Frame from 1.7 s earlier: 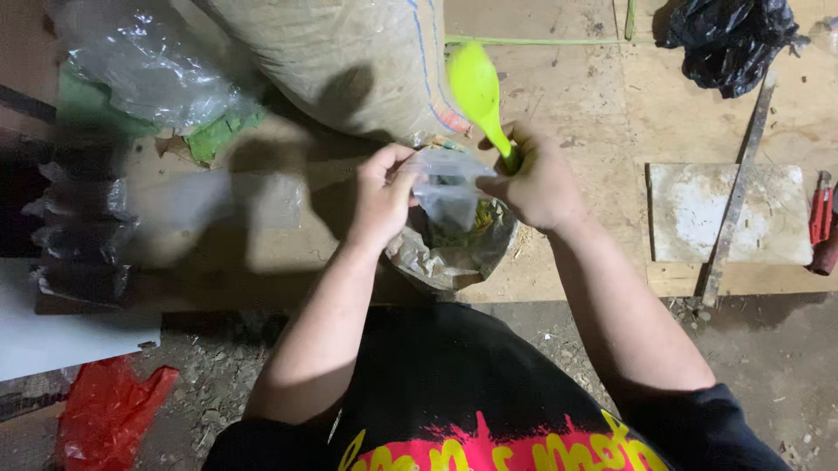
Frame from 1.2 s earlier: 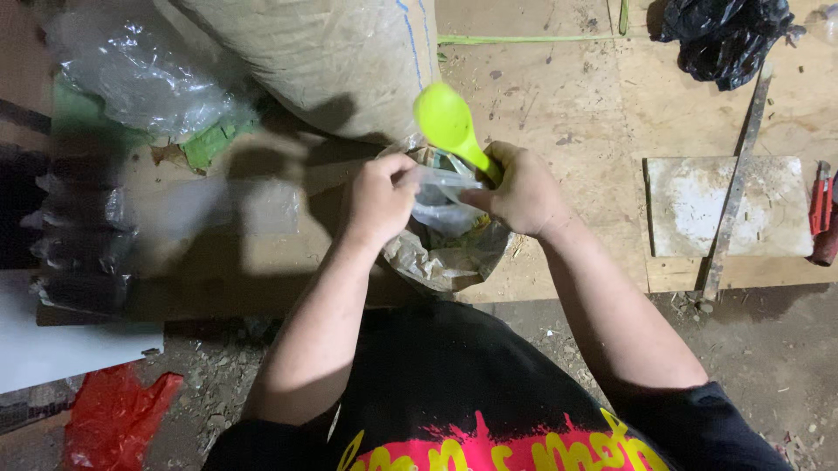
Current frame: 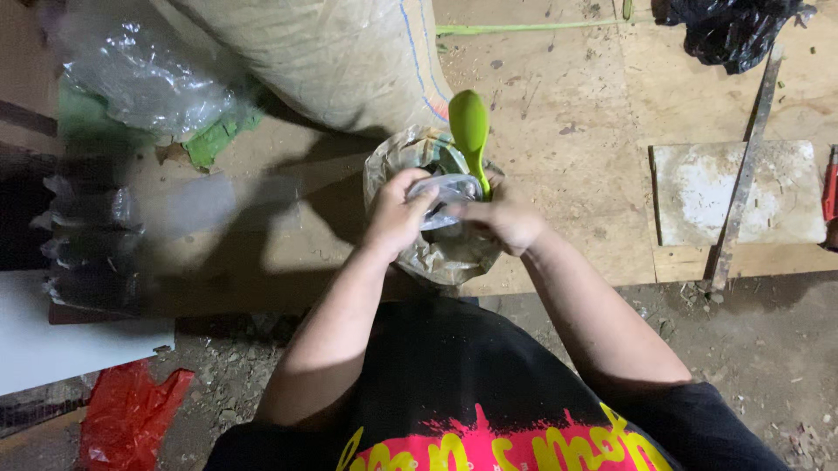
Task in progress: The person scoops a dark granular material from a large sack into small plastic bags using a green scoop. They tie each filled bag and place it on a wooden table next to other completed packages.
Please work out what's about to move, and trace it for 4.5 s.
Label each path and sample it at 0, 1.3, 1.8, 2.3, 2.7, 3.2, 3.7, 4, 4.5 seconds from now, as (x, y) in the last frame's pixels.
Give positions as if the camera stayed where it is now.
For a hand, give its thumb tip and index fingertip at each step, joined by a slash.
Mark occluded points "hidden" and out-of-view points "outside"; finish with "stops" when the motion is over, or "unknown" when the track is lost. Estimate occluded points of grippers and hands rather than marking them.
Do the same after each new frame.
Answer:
green plastic scoop: (473, 144) (441, 120) (373, 98) (461, 124) (521, 153) (457, 217) (522, 179) hidden hidden
small clear plastic bag: (443, 200) (337, 187) (364, 190) (358, 143) (338, 134) stops
small worn white and green sack: (435, 222) (435, 222) (435, 222) (435, 222) (435, 222) (475, 187) (486, 154) (503, 171) (504, 164)
left hand: (433, 191)/(434, 188) (313, 145)/(319, 155) (351, 165)/(347, 173) (351, 127)/(344, 134) (341, 130)/(310, 116) (438, 213)/(419, 200) (424, 208)/(413, 171) stops
right hand: (456, 199)/(457, 184) (417, 184)/(435, 166) (371, 153)/(391, 143) (457, 159)/(458, 171) (523, 188)/(516, 196) (486, 238)/(476, 224) (501, 229)/(517, 187) (499, 204)/(513, 166) (491, 203)/(502, 170)

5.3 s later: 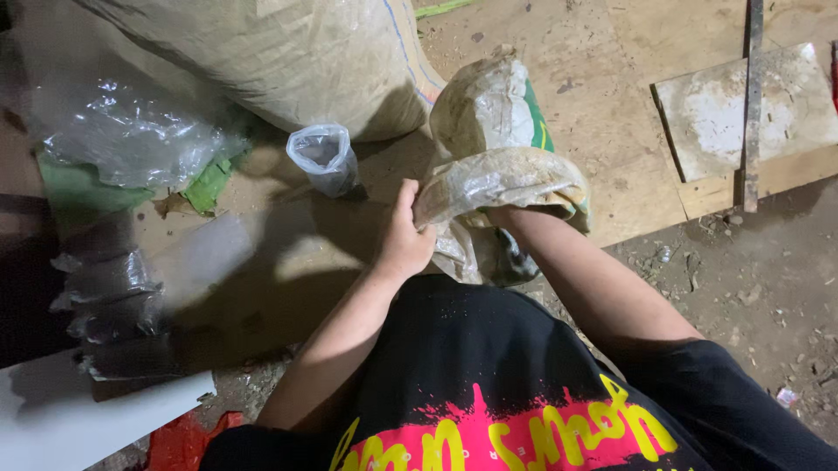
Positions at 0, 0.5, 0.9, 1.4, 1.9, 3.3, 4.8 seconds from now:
small worn white and green sack: (500, 173) (494, 174) (488, 167) (485, 160) (474, 175) (473, 171) (468, 181)
left hand: (434, 215)/(423, 186) (431, 221)/(424, 184) (413, 206)/(396, 184) (407, 201)/(396, 173) (417, 219)/(400, 190) (411, 223)/(395, 204) (409, 242)/(417, 219)
right hand: (488, 199)/(491, 170) (478, 204)/(481, 180) (481, 193)/(484, 173) (491, 181)/(494, 167) (466, 189)/(469, 180) (486, 181)/(490, 175) (459, 214)/(460, 207)

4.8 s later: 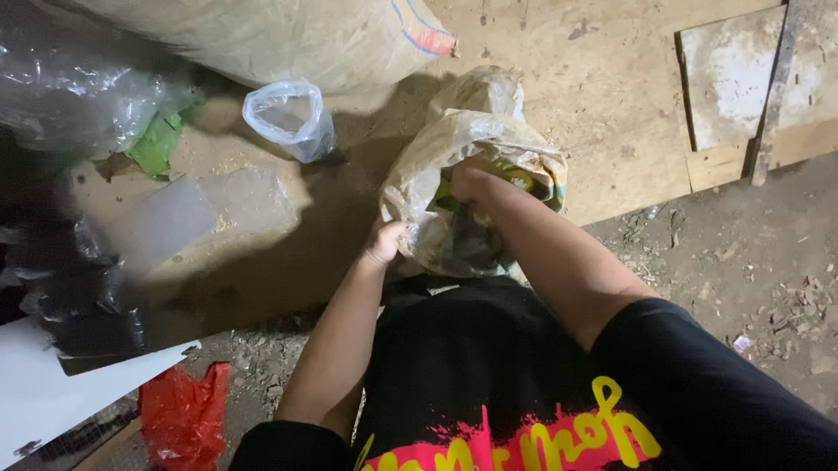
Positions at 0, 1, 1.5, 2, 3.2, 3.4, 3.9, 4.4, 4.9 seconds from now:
green plastic scoop: hidden hidden (434, 206) (448, 216) (492, 219) (492, 222) (503, 222) (649, 261) (618, 294)
small clear plastic bag: (291, 122) (291, 122) (291, 122) (291, 122) (291, 122) (291, 122) (277, 167) (452, 268) (488, 255)
small worn white and green sack: (474, 173) (469, 208) (468, 251) (473, 265) (514, 283) stops
left hand: (402, 227)/(412, 199) (387, 223)/(380, 182) (383, 211)/(372, 188) (380, 221)/(377, 201) (370, 181)/(368, 183) (310, 148)/(313, 162) (241, 181)/(250, 166) (414, 250)/(423, 259) (471, 238)/(487, 251)
right hand: (458, 193)/(460, 183) (422, 192)/(422, 176) (444, 210)/(446, 198) (458, 228)/(456, 211) (509, 235)/(498, 227) (512, 238)/(507, 231) (525, 242)/(516, 227) (700, 300)/(684, 254) (669, 318)/(704, 327)

